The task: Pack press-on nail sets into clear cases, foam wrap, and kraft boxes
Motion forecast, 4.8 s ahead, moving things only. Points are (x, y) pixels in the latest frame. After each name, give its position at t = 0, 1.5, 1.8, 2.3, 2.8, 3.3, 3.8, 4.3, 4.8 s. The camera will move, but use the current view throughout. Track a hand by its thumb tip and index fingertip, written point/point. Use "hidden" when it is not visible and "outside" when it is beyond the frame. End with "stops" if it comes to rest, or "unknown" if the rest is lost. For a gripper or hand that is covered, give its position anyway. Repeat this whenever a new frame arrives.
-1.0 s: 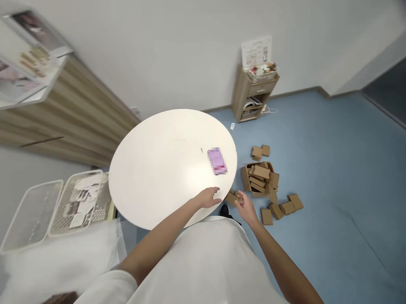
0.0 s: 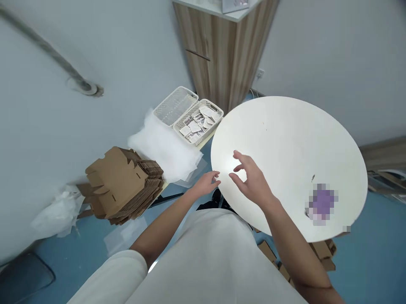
card of brown press-on nails: hidden hidden hidden (191, 131) (199, 139) (231, 158) (245, 184) (255, 194) (246, 186)
right hand: (233, 175)/(233, 154) (197, 139)/(195, 138) (198, 138)/(195, 137) (195, 130)/(197, 127) (204, 143)/(202, 138) (236, 160)/(234, 160) (254, 196)/(257, 182) (264, 200)/(264, 190) (255, 191)/(257, 183)

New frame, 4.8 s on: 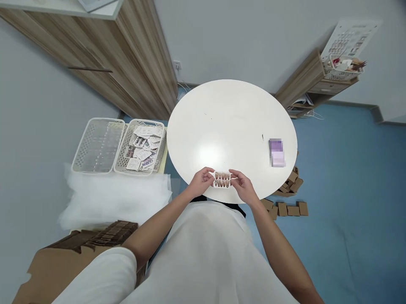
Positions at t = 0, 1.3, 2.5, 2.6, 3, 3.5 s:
card of brown press-on nails: (222, 180) (194, 169) (186, 165) (185, 163) (183, 155) (183, 154)
left hand: (216, 177)/(216, 172) (190, 175)/(187, 163) (183, 174)/(181, 163) (182, 172)/(180, 162) (180, 163)/(178, 153) (181, 162)/(179, 152)
right hand: (231, 180)/(229, 171) (199, 173)/(196, 161) (188, 168)/(192, 161) (187, 166)/(191, 160) (183, 158)/(188, 152) (184, 158)/(189, 152)

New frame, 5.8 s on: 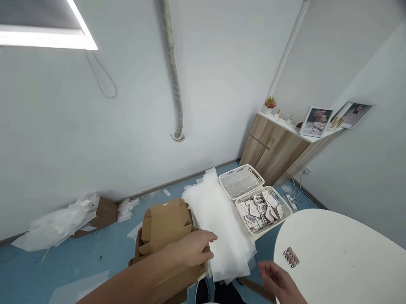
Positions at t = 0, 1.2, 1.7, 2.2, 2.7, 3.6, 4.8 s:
clear hinged plastic case: hidden hidden hidden hidden (231, 181) (259, 263) outside
left hand: (214, 257)/(219, 244) (225, 188)/(227, 184) (226, 188)/(227, 183) (225, 188)/(225, 181) (228, 192)/(227, 184) (249, 261)/(246, 254) outside

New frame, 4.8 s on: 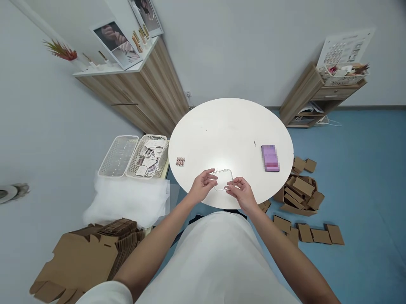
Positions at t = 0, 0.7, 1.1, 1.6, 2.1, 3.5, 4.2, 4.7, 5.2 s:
clear hinged plastic case: (223, 179) (229, 177) (229, 177) (229, 175) (231, 171) (226, 174) (226, 171) stops
left hand: (216, 182)/(215, 171) (222, 175)/(222, 168) (224, 187)/(224, 167) (223, 186)/(224, 167) (222, 188)/(223, 169) (223, 184)/(220, 173) (202, 178)/(201, 171) (179, 169)/(178, 158) (178, 168)/(179, 159)
right hand: (231, 186)/(234, 183) (236, 189)/(235, 173) (233, 188)/(234, 174) (233, 187)/(234, 174) (238, 170)/(236, 170) (230, 186)/(234, 175) (211, 180)/(221, 165) (184, 169)/(187, 158) (186, 169)/(187, 159)

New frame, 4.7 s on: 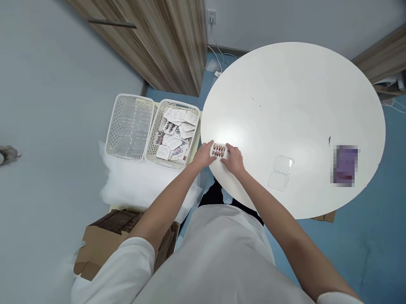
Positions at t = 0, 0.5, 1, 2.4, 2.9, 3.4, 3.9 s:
card of brown press-on nails: (219, 150) (219, 152) (235, 167) (278, 181) (281, 185) (294, 196) (290, 206)
clear hinged plastic case: (280, 173) (280, 173) (280, 173) (280, 175) (284, 179) (297, 189) (290, 205)
left hand: (215, 158)/(213, 142) (214, 157)/(215, 144) (230, 173)/(235, 157) (271, 190)/(269, 172) (271, 189)/(270, 178) (285, 199)/(280, 186) (275, 203)/(274, 193)
right hand: (223, 159)/(226, 144) (224, 159)/(225, 145) (241, 175)/(246, 159) (281, 191)/(286, 173) (289, 192)/(287, 177) (313, 188)/(302, 179) (307, 204)/(303, 196)

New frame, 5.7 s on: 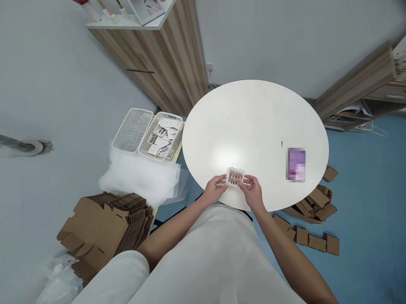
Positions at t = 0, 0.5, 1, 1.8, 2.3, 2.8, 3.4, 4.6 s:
card of brown press-on nails: (235, 177) (206, 160) (193, 148) (193, 143) stops
clear hinged plastic case: (235, 177) (206, 159) (193, 148) (193, 143) stops
white foam wrap sheet: (141, 177) (141, 177) (141, 177) (141, 177) (141, 177) (141, 177) (141, 177) (125, 174)
left hand: (226, 185)/(226, 175) (201, 168)/(200, 158) (191, 155)/(189, 146) (188, 156)/(184, 147) (172, 179)/(165, 169) (143, 203)/(136, 192) (134, 205)/(134, 195) (128, 179)/(134, 180)
right hand: (239, 182)/(244, 177) (209, 167)/(215, 158) (194, 155)/(198, 148) (194, 156)/(202, 146) (201, 175)/(201, 167) (176, 180)/(175, 175) (166, 193)/(164, 188) (128, 171)/(127, 166)

